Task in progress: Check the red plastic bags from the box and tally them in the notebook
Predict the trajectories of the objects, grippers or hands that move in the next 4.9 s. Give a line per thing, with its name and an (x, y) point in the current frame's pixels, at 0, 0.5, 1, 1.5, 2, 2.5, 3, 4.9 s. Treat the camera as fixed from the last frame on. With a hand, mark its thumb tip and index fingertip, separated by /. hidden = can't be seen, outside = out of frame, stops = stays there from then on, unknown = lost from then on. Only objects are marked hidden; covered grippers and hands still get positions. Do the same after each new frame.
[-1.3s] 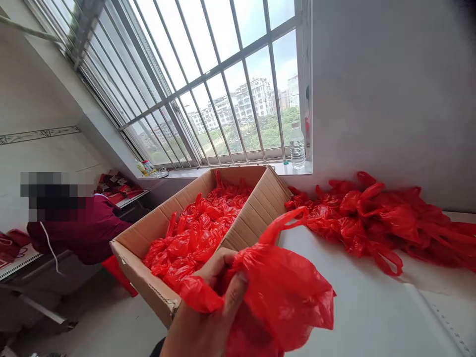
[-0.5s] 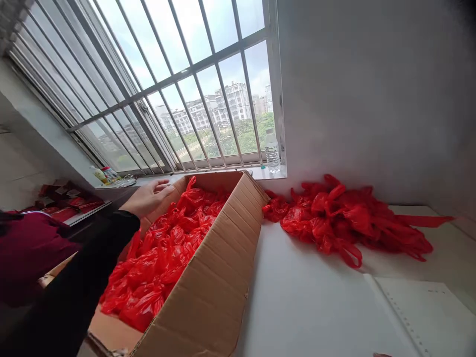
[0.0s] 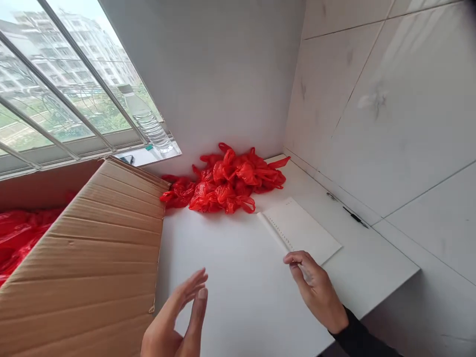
red plastic bag with small packets: (207, 199) (211, 197) (220, 236) (232, 298) (236, 310) (249, 316) (250, 317) (260, 350)
small crumpled red plastic bag: (232, 201) (232, 201) (239, 209) (238, 216) stops
left hand: (210, 286)/(207, 269) (213, 208)/(213, 206) (219, 255)/(217, 248) (216, 332)/(195, 310) (208, 337)/(207, 323) (216, 341)/(214, 323) (214, 331)/(216, 324) outside/(217, 336)
right hand: (294, 264)/(286, 265) (313, 279)/(305, 283) (304, 292)/(293, 298) (254, 304)/(246, 298) (277, 290)/(275, 296) (284, 295)/(277, 294) (285, 289)/(286, 294) unknown

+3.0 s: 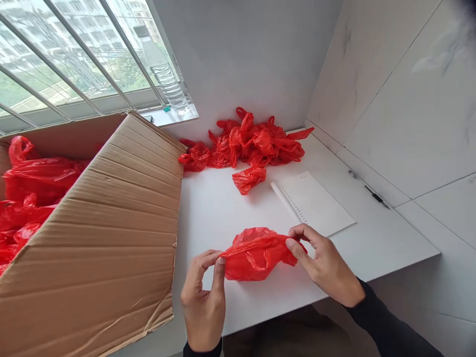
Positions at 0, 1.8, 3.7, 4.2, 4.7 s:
red plastic bag with small packets: (255, 254) (270, 260) (262, 273) (260, 306) (257, 310)
left hand: (221, 263)/(224, 259) (234, 284)/(227, 257) (192, 304)/(192, 270) (275, 307)/(276, 289) (196, 267)/(216, 246)

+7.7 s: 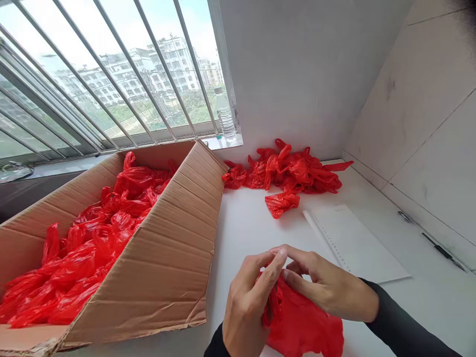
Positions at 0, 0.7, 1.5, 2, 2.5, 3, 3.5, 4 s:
red plastic bag with small packets: (301, 322) (293, 307) (94, 160) (148, 162) (183, 163) (183, 163) hidden hidden
black and clear pen: (443, 251) (443, 251) (443, 251) (443, 251) (443, 251) (436, 239) (442, 233) (402, 316)
white notebook: (356, 244) (356, 244) (356, 244) (356, 244) (344, 232) (339, 252) stops
left hand: (272, 281)/(288, 254) (259, 317)/(259, 285) (44, 133)/(63, 151) unknown
right hand: (281, 269)/(275, 274) (326, 257)/(327, 269) unknown

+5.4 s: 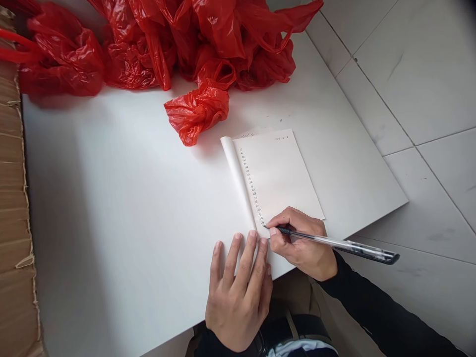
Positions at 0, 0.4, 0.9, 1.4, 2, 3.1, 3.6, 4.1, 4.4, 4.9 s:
black and clear pen: (332, 243) (332, 244) (336, 243) (338, 242) (333, 244) (348, 243) (350, 245) (352, 248) (346, 249) (339, 248)
right hand: (274, 229)/(271, 229) (274, 231)/(272, 233) (278, 230)/(274, 232) (278, 231)/(274, 233) (275, 230)/(270, 232) (282, 230)/(281, 233) (285, 228)/(282, 233) (283, 229)/(280, 233) (280, 233)/(276, 237) (277, 231)/(274, 234)

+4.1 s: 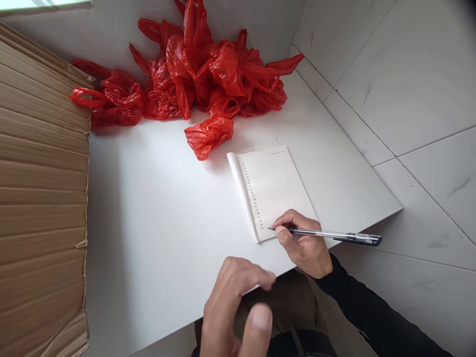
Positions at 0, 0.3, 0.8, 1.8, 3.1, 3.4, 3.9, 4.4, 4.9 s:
black and clear pen: (326, 234) (322, 236) (318, 236) (320, 236) (319, 237) (318, 239) (317, 237) (338, 235) (337, 233)
left hand: (260, 307)/(269, 294) (258, 273)/(269, 255) (257, 267)/(270, 255) (255, 267)/(269, 256) stops

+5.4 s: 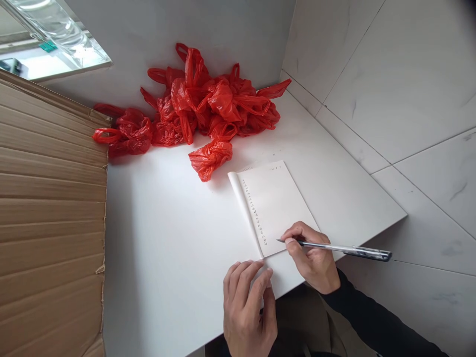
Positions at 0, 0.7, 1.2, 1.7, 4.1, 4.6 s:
black and clear pen: (335, 248) (325, 229) (325, 193) (327, 192) hidden hidden
cardboard box of red bags: (50, 213) (50, 213) (50, 213) (50, 213) outside outside
left hand: (260, 284)/(275, 273) (259, 286)/(275, 277) (254, 301)/(267, 295) outside unknown
right hand: (288, 240)/(285, 244) (298, 226)/(298, 245) (317, 208)/(319, 211) (332, 218)/(324, 210) outside (19, 236)/outside

